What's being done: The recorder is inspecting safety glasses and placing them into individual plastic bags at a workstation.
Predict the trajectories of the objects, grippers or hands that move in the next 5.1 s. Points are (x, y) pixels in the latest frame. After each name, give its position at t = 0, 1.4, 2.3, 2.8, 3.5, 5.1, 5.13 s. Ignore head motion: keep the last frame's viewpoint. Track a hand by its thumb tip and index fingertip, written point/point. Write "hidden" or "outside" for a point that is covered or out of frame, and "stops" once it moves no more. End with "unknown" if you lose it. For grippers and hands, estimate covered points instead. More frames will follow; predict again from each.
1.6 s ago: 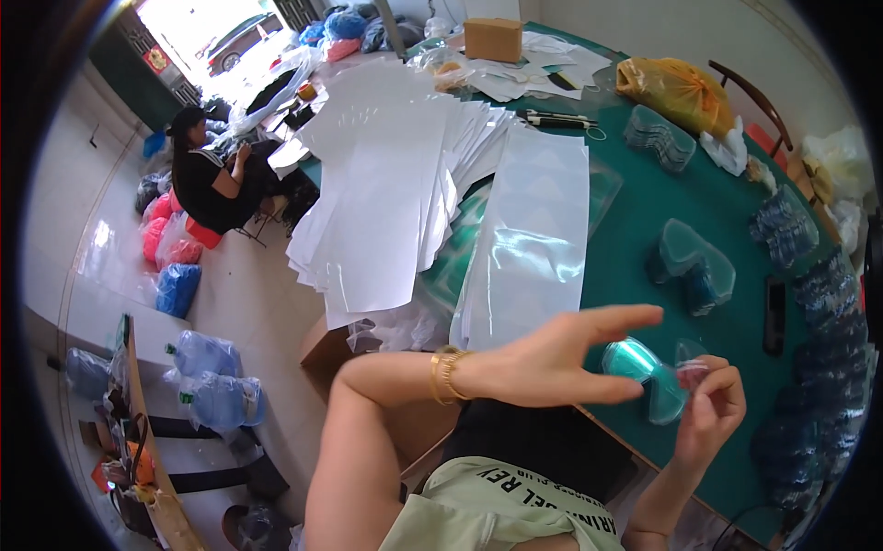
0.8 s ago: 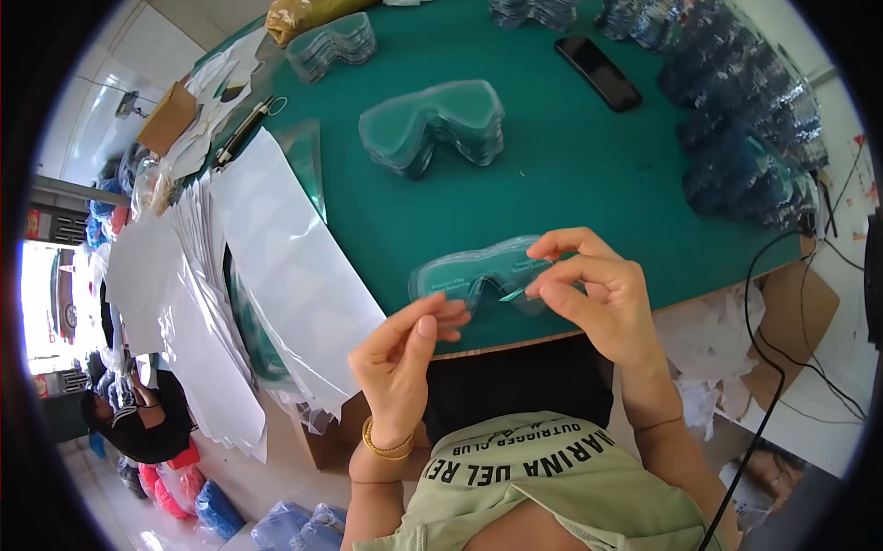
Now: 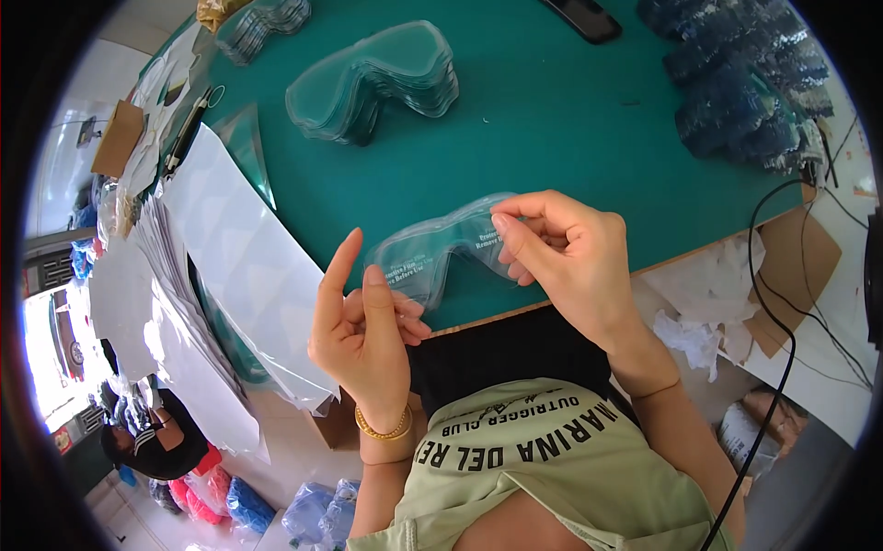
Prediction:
left hand: (373, 268)/(359, 234) (381, 261)/(347, 223) (376, 262)/(341, 224) (389, 267)/(344, 221) (458, 305)/(434, 255) (437, 306)/(401, 255) (423, 310)/(388, 261)
right hand: (501, 222)/(498, 217) (492, 234)/(491, 223) (494, 234)/(491, 221) (490, 239)/(488, 224) (497, 237)/(491, 223) (481, 317)/(467, 224) (495, 310)/(485, 217)

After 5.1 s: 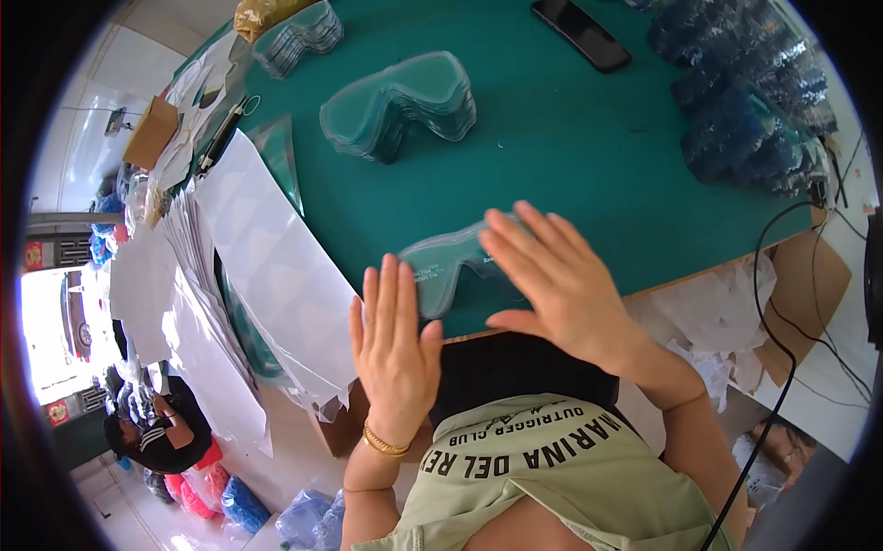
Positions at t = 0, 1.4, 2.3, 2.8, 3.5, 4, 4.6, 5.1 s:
clear goggle lens: hidden (372, 96) (447, 257) (457, 253) stops
left hand: (432, 318)/(403, 270) (373, 383)/(363, 370) (329, 412)/(313, 402) (316, 394)/(339, 382) (316, 384)/(333, 380) (341, 388)/(354, 382) (338, 389)/(340, 391) (329, 386)/(333, 389)
right hand: (498, 322)/(492, 234) (442, 117)/(437, 98) (478, 250)/(466, 219) (622, 529)/(587, 520) (369, 411)/(345, 395) (359, 392)/(348, 378) (329, 393)/(338, 375) (323, 369)/(334, 365)

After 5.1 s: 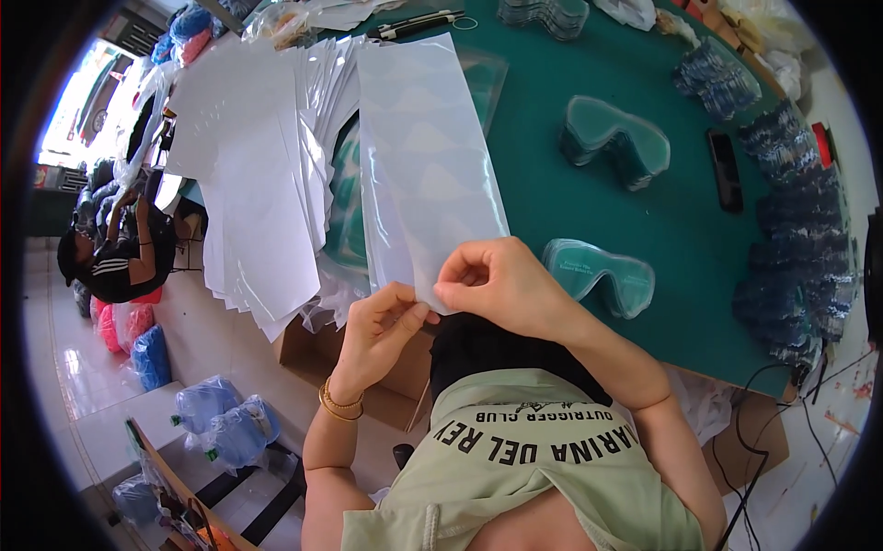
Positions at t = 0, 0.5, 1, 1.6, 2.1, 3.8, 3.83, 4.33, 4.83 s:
glossy white backing sheet: (428, 172) (430, 154) stops
clear printed protective film: (453, 282) (704, 243) (606, 239) (619, 264) (626, 268) (608, 268) stops
left hand: (422, 305)/(422, 310) (353, 304)/(347, 301) (562, 242)/(583, 211) (534, 235)/(591, 214) (566, 256)/(569, 247) (561, 261)/(559, 224) (560, 261)/(558, 224) (520, 287)/(538, 251) (553, 319)/(560, 305)
right hand: (448, 289)/(453, 291) (736, 249)/(721, 250) (601, 316)/(616, 236) (621, 305)/(628, 258) (658, 273)/(646, 271) (627, 284)/(628, 272) (627, 284)/(628, 272) (632, 282)/(629, 270) (636, 282)/(630, 273)

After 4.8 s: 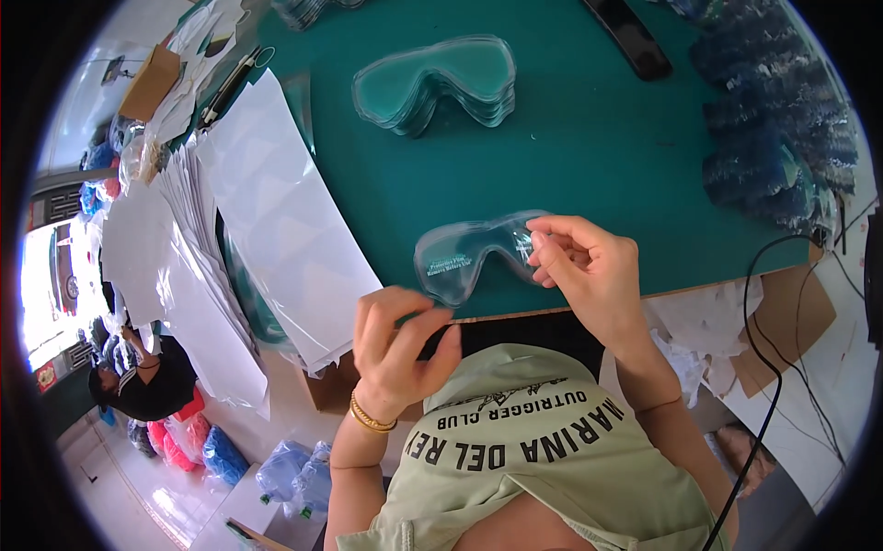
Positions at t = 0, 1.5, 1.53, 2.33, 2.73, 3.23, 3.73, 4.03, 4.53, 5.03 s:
glossy white backing sheet: (283, 214) (283, 214) (283, 214) (288, 226) (289, 224) (259, 223) (273, 213) (278, 237) (271, 227) (271, 227)
clear goggle lens: hidden (349, 195) (351, 228) (357, 347) stops
clear printed protective film: hidden hidden hidden hidden hidden (303, 273) (270, 240) (296, 156) (292, 273) (384, 259)
left hand: (455, 323)/(448, 313) (283, 355)/(297, 369) (281, 358)/(297, 372) (286, 319)/(266, 290) (307, 319)/(316, 317) (309, 302)/(303, 322) (285, 318)/(288, 307) (284, 343)/(256, 323) (332, 291)/(295, 192) (313, 284)/(323, 219)
right hand: (540, 239)/(534, 227) (483, 155)/(473, 121) (492, 196)/(479, 162) (365, 274)/(312, 234) (350, 266)/(318, 232) (299, 297)/(307, 282) (271, 198)/(279, 206) (316, 69)/(332, 87) (347, 303)/(272, 299) (447, 244)/(442, 226)

